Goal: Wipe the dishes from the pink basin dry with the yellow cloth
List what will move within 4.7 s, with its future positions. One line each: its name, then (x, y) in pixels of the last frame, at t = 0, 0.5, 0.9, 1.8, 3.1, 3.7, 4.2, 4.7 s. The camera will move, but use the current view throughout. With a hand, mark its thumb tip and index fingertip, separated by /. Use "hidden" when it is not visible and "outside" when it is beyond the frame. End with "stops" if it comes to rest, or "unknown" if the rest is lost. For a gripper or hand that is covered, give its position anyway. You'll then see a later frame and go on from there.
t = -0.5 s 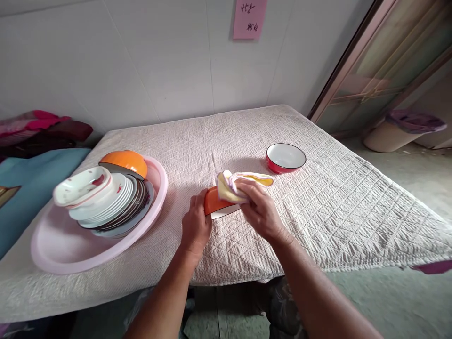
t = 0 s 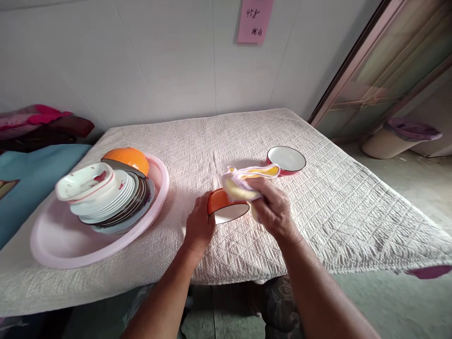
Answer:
orange bowl with white inside: (227, 205) (224, 203) (221, 213) (233, 195) (231, 194) (227, 194) (223, 198) (219, 197)
yellow cloth: (245, 183) (247, 197) (228, 196) (253, 184) (256, 193) (243, 212) (247, 188) (243, 185)
left hand: (210, 211)/(213, 192) (211, 207)/(212, 190) (210, 210)/(215, 195) (219, 203)/(218, 194) (218, 200)/(219, 197) (213, 198)/(217, 193) (209, 202)/(210, 192) (207, 203)/(205, 192)
right hand: (256, 192)/(247, 185) (242, 206)/(241, 188) (237, 214)/(227, 196) (245, 193)/(245, 187) (244, 193)/(244, 188) (232, 197)/(237, 189) (236, 190)/(239, 187) (231, 187)/(236, 185)

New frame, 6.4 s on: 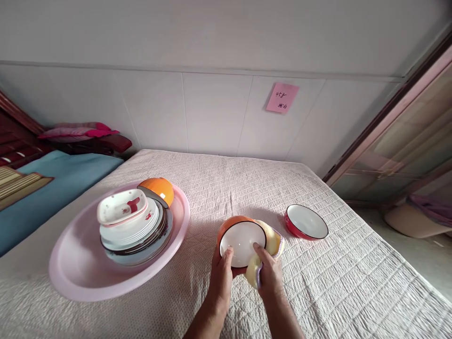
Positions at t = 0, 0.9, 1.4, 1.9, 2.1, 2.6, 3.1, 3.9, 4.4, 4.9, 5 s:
orange bowl with white inside: (242, 243) (258, 247) (251, 250) (256, 244) (255, 251) (240, 241) (252, 250) (246, 248) (252, 250) stops
yellow cloth: (269, 245) (286, 248) (276, 240) (284, 248) (280, 239) (274, 247) (283, 242) (278, 242) (282, 244) (284, 249) (285, 248)
left hand: (232, 244)/(229, 237) (249, 255)/(245, 245) (236, 247)/(239, 239) (245, 250)/(242, 244) (241, 251)/(238, 240) (240, 246)/(232, 235) (242, 249)/(238, 241) (236, 247)/(235, 239) (239, 246)/(237, 238) (244, 251)/(240, 245) (241, 248)/(239, 242)
right hand: (254, 241)/(256, 234) (269, 246)/(271, 242) (269, 250)/(273, 243) (271, 247)/(271, 239) (275, 249)/(275, 246) (263, 248)/(259, 236) (274, 249)/(272, 245) (265, 248)/(264, 243) (273, 250)/(273, 246) (270, 249)/(267, 239) (273, 250)/(271, 240)

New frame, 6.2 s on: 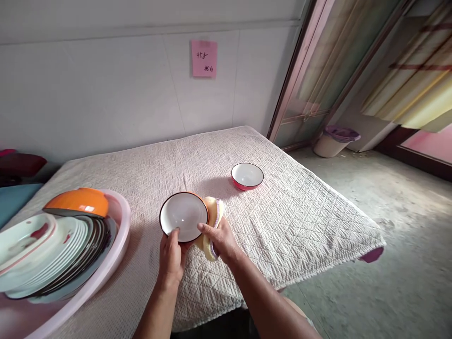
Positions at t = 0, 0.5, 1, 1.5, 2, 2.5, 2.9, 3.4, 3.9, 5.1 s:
orange bowl with white inside: (184, 217) (193, 225) (172, 215) (217, 178) (254, 168) (252, 170) (250, 171) (251, 171) (250, 172) (247, 173)
yellow cloth: (213, 218) (222, 224) (210, 228) (212, 230) (209, 235) (208, 239) (208, 239) (208, 240) (208, 241) hidden
left hand: (182, 225)/(179, 218) (186, 230)/(187, 227) (173, 227)/(175, 225) (206, 190)/(206, 189) (241, 164)/(241, 166) unknown
right hand: (201, 222)/(199, 206) (217, 218)/(209, 218) (219, 220)/(217, 220) (222, 227)/(221, 224) (213, 224)/(212, 224) (209, 226)/(208, 224) (212, 230)/(210, 225) (211, 230)/(210, 224) (208, 227)/(205, 222) unknown

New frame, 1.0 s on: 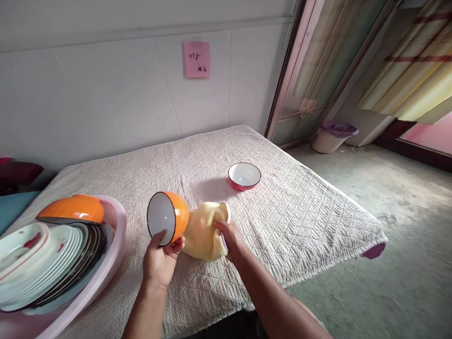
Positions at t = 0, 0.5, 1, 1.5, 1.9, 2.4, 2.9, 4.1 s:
orange bowl with white inside: (167, 218) (210, 180) (250, 167) (248, 169) (246, 170) (247, 171) (247, 171) (242, 173)
yellow cloth: (206, 231) (208, 232) (206, 238) (205, 242) (205, 242) (205, 243) (205, 243) hidden
left hand: (170, 231)/(172, 229) (200, 192)/(201, 191) (237, 164)/(236, 166) unknown
right hand: (216, 222)/(214, 222) (219, 229)/(218, 226) (210, 226)/(209, 226) (206, 228)/(205, 226) (209, 232)/(207, 227) (208, 232)/(206, 226) (205, 229)/(202, 224) unknown

